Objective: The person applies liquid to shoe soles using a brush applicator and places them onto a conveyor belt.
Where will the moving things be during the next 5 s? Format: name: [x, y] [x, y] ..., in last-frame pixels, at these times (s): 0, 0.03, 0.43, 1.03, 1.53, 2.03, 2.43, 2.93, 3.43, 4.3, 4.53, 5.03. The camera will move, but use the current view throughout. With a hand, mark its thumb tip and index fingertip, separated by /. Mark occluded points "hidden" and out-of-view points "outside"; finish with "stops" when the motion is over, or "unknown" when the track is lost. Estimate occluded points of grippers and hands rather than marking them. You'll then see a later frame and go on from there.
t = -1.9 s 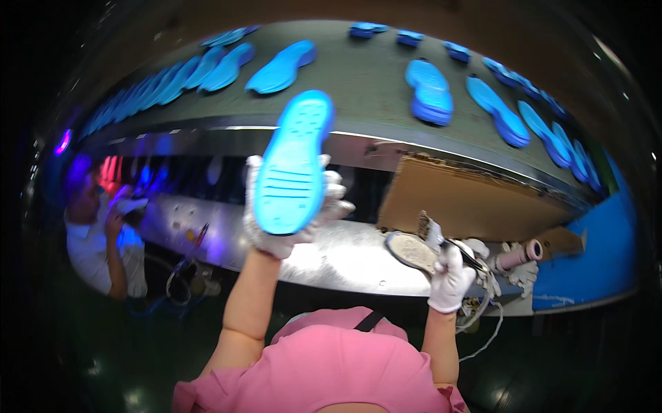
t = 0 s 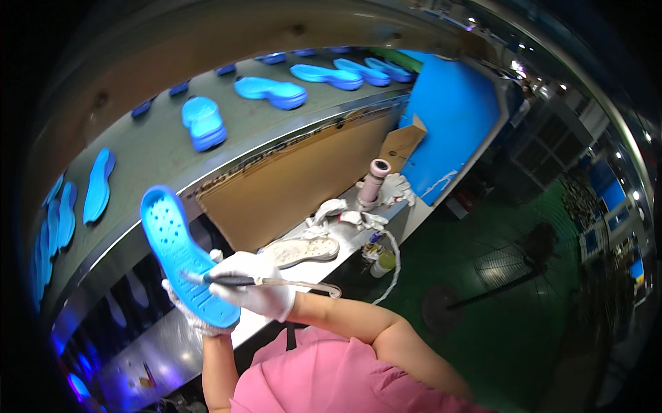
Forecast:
blue shoe sole: [184, 258] [181, 263] [182, 261] [177, 261] [186, 262] [194, 263] [217, 330] [226, 314] [213, 308] [192, 295] [188, 296] [173, 295]
black-handled brush applicator with tube: [230, 280] [221, 287] [246, 327] [243, 296] [247, 325] [230, 315] [260, 273] [239, 272] [201, 300] [214, 284] [211, 297] [229, 328]
left hand: [161, 289]/[197, 253] [160, 289]/[195, 253] [158, 286]/[203, 247] [146, 280]/[184, 245] [149, 275]/[190, 248] [154, 266]/[191, 250] [196, 346]/[215, 326] [228, 337]/[249, 323] [229, 352]/[248, 312] [217, 338]/[228, 309] [205, 332]/[221, 308] [184, 329]/[204, 298]
right hand: [215, 305]/[211, 297] [214, 299]/[211, 293] [239, 324]/[229, 316] [234, 313]/[227, 305] [246, 332]/[236, 327] [225, 329]/[216, 323] [259, 281]/[257, 270] [236, 281]/[237, 273] [201, 298]/[190, 296] [208, 304]/[199, 295] [205, 316]/[195, 308] [222, 335]/[214, 332]

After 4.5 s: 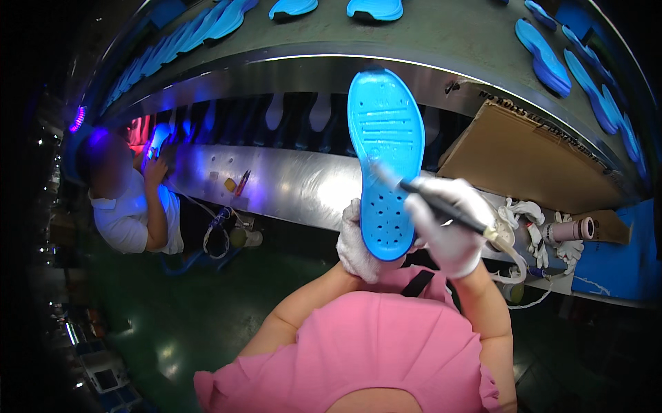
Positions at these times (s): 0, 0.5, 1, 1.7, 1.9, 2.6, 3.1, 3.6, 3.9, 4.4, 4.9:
blue shoe sole: [387, 165] [372, 150] [381, 136] [424, 180] [425, 176] [418, 155] [397, 121] [434, 182] [456, 168] [520, 39] [520, 39]
blue shoe sole: [374, 8] [374, 8] [374, 8] [374, 8] [374, 8] [374, 8] [374, 8] [374, 8] [374, 8] [374, 8] [409, 31]
black-handled brush applicator with tube: [434, 201] [411, 241] [402, 250] [402, 244] [418, 234] [461, 212] [421, 263] [529, 158] [577, 221] [553, 238] [537, 196]
left hand: [364, 208]/[397, 200] [344, 185]/[394, 179] [335, 159]/[393, 164] [379, 173]/[404, 177] [383, 163]/[398, 162] [369, 141]/[389, 150] [342, 135]/[414, 145] [374, 187]/[432, 206] [397, 167]/[457, 188] [471, 57]/[471, 42] [351, 62]/[356, 49]
right hand: [402, 208]/[408, 195] [395, 238]/[394, 231] [389, 249]/[386, 242] [410, 248]/[402, 240] [417, 243]/[412, 234] [455, 213]/[451, 205] [406, 264]/[411, 252] [516, 147]/[529, 139] [564, 217]/[583, 210] [553, 249]/[558, 235] [538, 198]/[540, 190]

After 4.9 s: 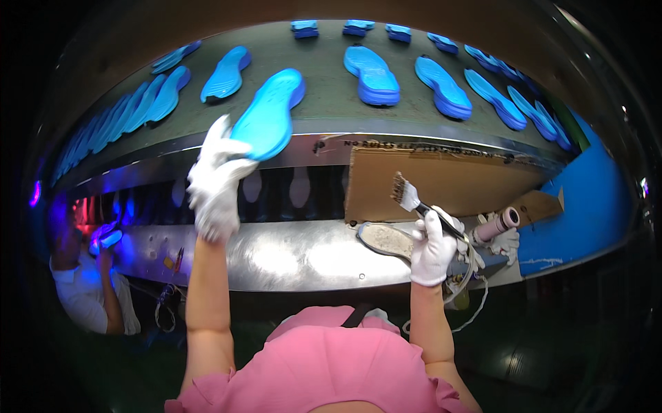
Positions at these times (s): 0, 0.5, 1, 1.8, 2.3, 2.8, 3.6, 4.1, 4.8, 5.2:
blue shoe sole: [269, 114] [281, 173] [303, 208] [297, 210] [285, 197] [280, 195] [304, 200] [333, 212] [298, 208] [278, 272]
black-handled brush applicator with tube: [431, 214] [413, 221] [346, 248] [332, 244] [304, 287] [299, 303] [317, 293] [316, 278] [300, 301] [363, 255]
left hand: [233, 149]/[239, 134] [232, 191]/[302, 178] [260, 241]/[313, 216] [247, 245]/[311, 220] [236, 226]/[306, 199] [226, 219]/[297, 192] [243, 209]/[311, 196] [267, 198]/[322, 200] [240, 205]/[300, 202] [253, 275]/[286, 271]
right hand: [431, 215]/[433, 207] [409, 218]/[409, 209] [321, 252]/[321, 242] [306, 259]/[300, 247] [297, 279]/[295, 272] [298, 290]/[293, 283] [310, 289]/[305, 285] [320, 294]/[311, 287] [295, 305]/[291, 293] [356, 264]/[363, 252]

